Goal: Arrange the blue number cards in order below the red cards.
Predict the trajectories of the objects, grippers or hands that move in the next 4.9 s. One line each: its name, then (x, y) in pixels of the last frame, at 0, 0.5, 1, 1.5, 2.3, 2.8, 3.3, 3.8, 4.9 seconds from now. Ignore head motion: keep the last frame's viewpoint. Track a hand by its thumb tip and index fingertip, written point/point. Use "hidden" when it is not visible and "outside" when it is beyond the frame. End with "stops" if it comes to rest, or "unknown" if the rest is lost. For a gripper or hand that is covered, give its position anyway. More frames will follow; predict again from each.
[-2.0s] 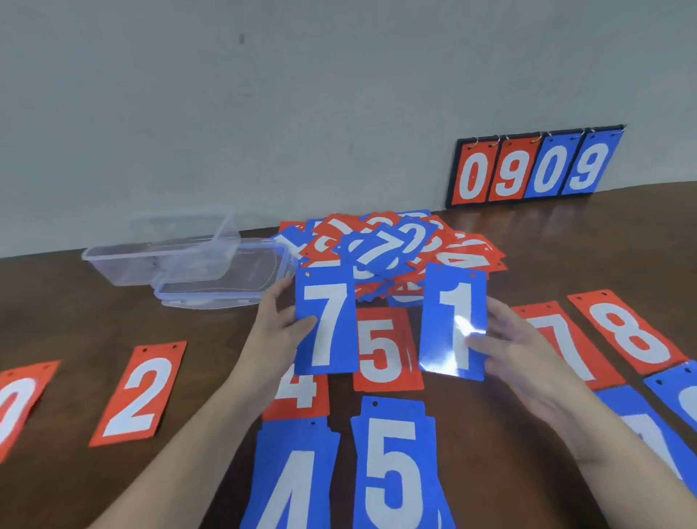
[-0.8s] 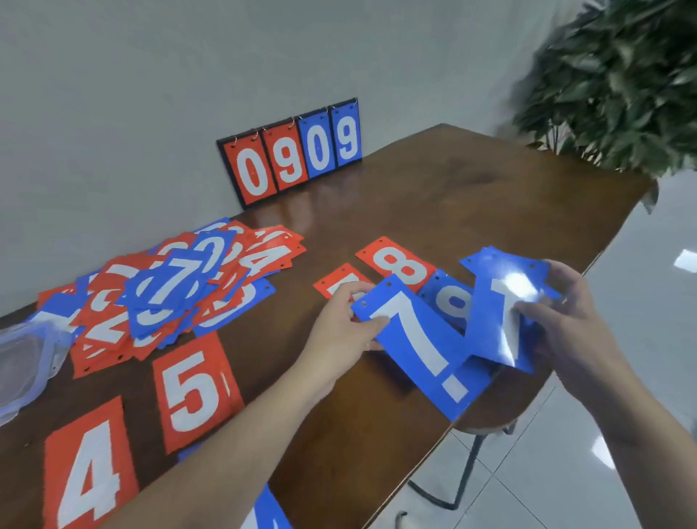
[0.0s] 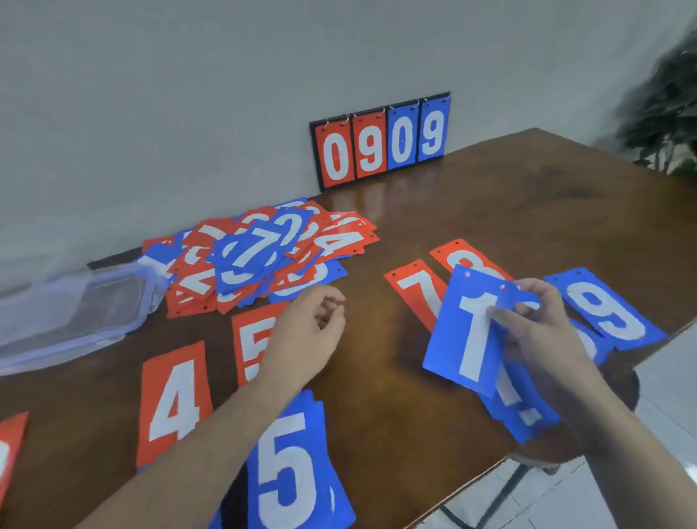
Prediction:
blue 1 card: (470, 329) (105, 412) outside outside outside outside stops
left hand: (341, 310)/(345, 301) outside outside outside outside (4, 451)/(27, 421) (194, 321)/(195, 299) (247, 253)/(234, 234) (246, 258)/(226, 224)
right hand: (489, 308)/(509, 287) (145, 361)/(136, 336) outside outside outside (106, 421)/(99, 409) (308, 300)/(301, 294) (332, 240)/(340, 216) (354, 239)/(353, 216)

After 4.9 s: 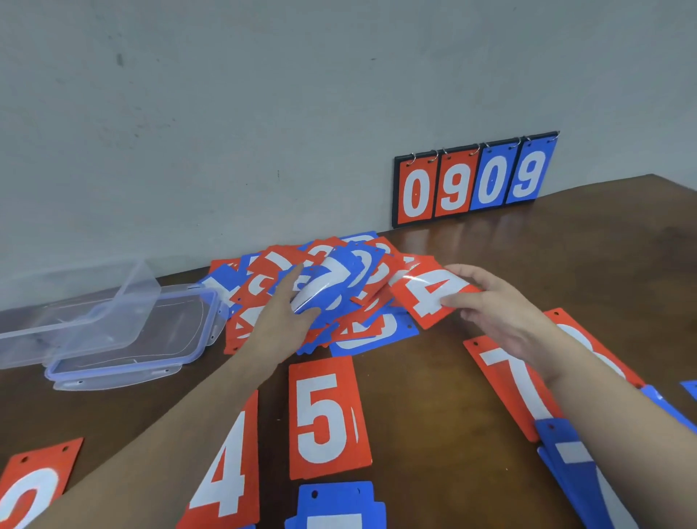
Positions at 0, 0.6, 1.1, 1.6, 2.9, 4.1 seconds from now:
blue 7 card: (323, 284) (238, 357) (108, 455) (80, 488) (563, 426) (580, 485)
red 4 card: (432, 291) (357, 381) (313, 421) (216, 459) (223, 479) (223, 479)
left hand: (315, 303)/(299, 262) (241, 394)/(204, 357) (112, 496)/(74, 475) outside/(20, 519) (567, 458)/(576, 418) (323, 357)/(318, 349)
right hand: (439, 301)/(440, 272) (379, 373)/(380, 332) (327, 382)/(326, 366) (219, 423)/(218, 393) (690, 448)/(687, 437) (424, 345)/(419, 337)

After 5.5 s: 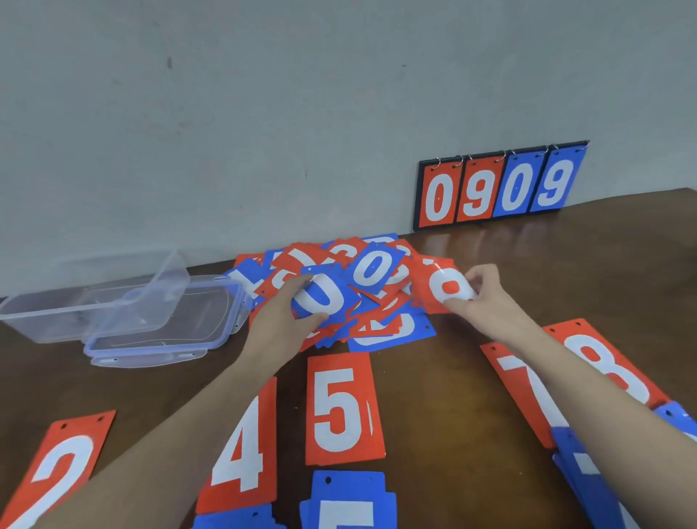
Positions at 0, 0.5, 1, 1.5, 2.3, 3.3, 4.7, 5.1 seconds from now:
blue 0 card: (322, 294) (316, 375) (234, 418) (132, 503) outside outside stops
red 8 card: (442, 285) (420, 348) (364, 420) (313, 425) outside (270, 454) (600, 356) (594, 363)
left hand: (321, 312)/(308, 275) (303, 370)/(307, 330) (224, 410)/(193, 364) (130, 484)/(90, 436) outside (96, 469)/(110, 426) (538, 399)/(532, 365) (508, 372)/(504, 346)
right hand: (443, 299)/(464, 281) (412, 363)/(435, 307) (388, 409)/(387, 381) (325, 441)/(332, 409) outside (268, 471)/(271, 438) (626, 348)/(622, 340) (597, 339)/(595, 313)

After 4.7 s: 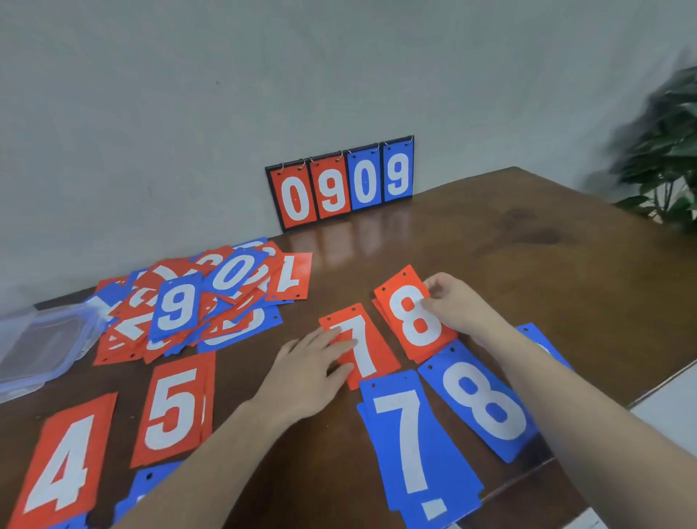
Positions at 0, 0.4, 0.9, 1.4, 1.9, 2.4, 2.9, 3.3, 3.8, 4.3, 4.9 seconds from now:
blue 9 card: (176, 305) (176, 305) (176, 305) (174, 305) (179, 305) (131, 287) (108, 346) (7, 435) outside hidden hidden
blue 0 card: (234, 272) (234, 272) (234, 272) (234, 272) (231, 273) (227, 268) (229, 347) (182, 420) (21, 519) outside outside
left hand: (352, 360)/(355, 332) (328, 342)/(331, 321) (169, 334)/(173, 319) (176, 310)/(142, 292) (180, 318)/(152, 301) (116, 307)/(115, 299) (98, 372)/(86, 355) outside outside unknown
right hand: (425, 303)/(423, 297) (405, 300)/(408, 279) (275, 307)/(274, 297) (242, 277)/(247, 262) (221, 279)/(239, 249) (224, 279)/(231, 229) (218, 356)/(234, 299) (180, 380)/(172, 362) (31, 470)/(22, 438) outside outside

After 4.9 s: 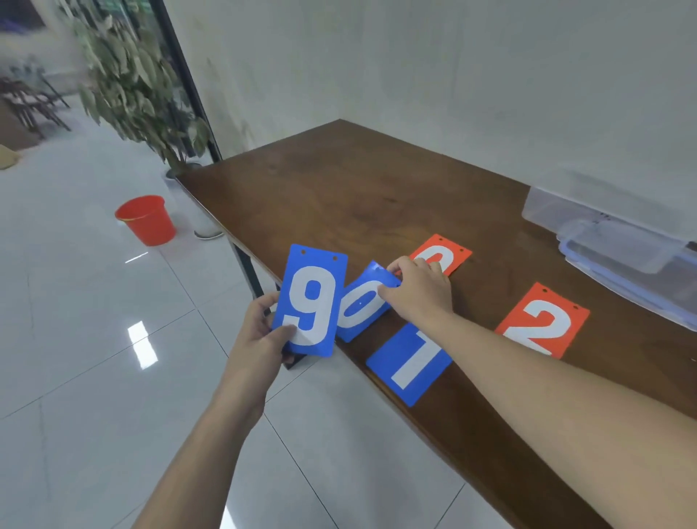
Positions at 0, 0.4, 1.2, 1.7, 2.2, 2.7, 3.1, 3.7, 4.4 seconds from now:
blue 9 card: (310, 300) (387, 284) outside hidden hidden hidden hidden hidden hidden
left hand: (293, 327)/(294, 297) (371, 305)/(371, 275) outside unknown
right hand: (382, 285)/(391, 272) (458, 264)/(454, 258) outside unknown

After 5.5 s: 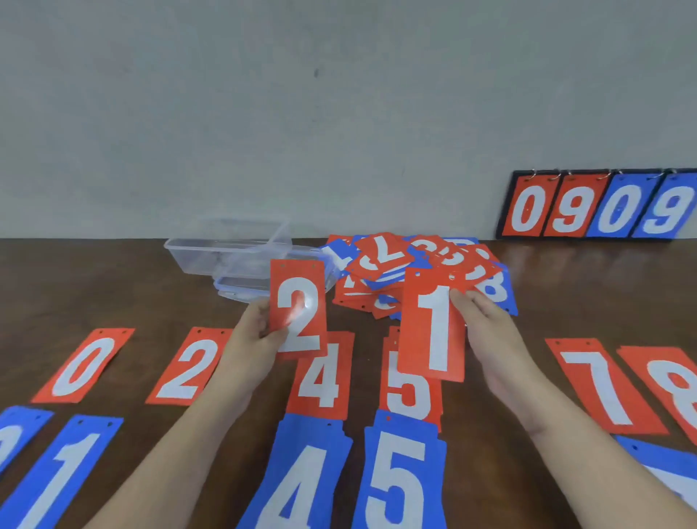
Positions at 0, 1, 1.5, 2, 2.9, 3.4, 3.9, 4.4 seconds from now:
red 2 card: (298, 308) (194, 368) (191, 373) (191, 373) (191, 373) (191, 373) hidden hidden
red 1 card: (432, 325) (299, 356) (186, 348) (166, 361) (144, 362) (144, 362) hidden hidden
left hand: (287, 327)/(285, 304) (173, 377)/(169, 343) (71, 386)/(81, 361) (58, 379)/(74, 356) (358, 326)/(366, 309) (390, 288)/(387, 273) (399, 260)/(384, 237) (401, 265)/(400, 236)
right hand: (452, 288)/(441, 297) (290, 342)/(304, 310) (174, 334)/(182, 310) (149, 337)/(160, 316) (441, 326)/(439, 319) (488, 301)/(488, 292) (441, 283)/(476, 248) (461, 283)/(486, 249)

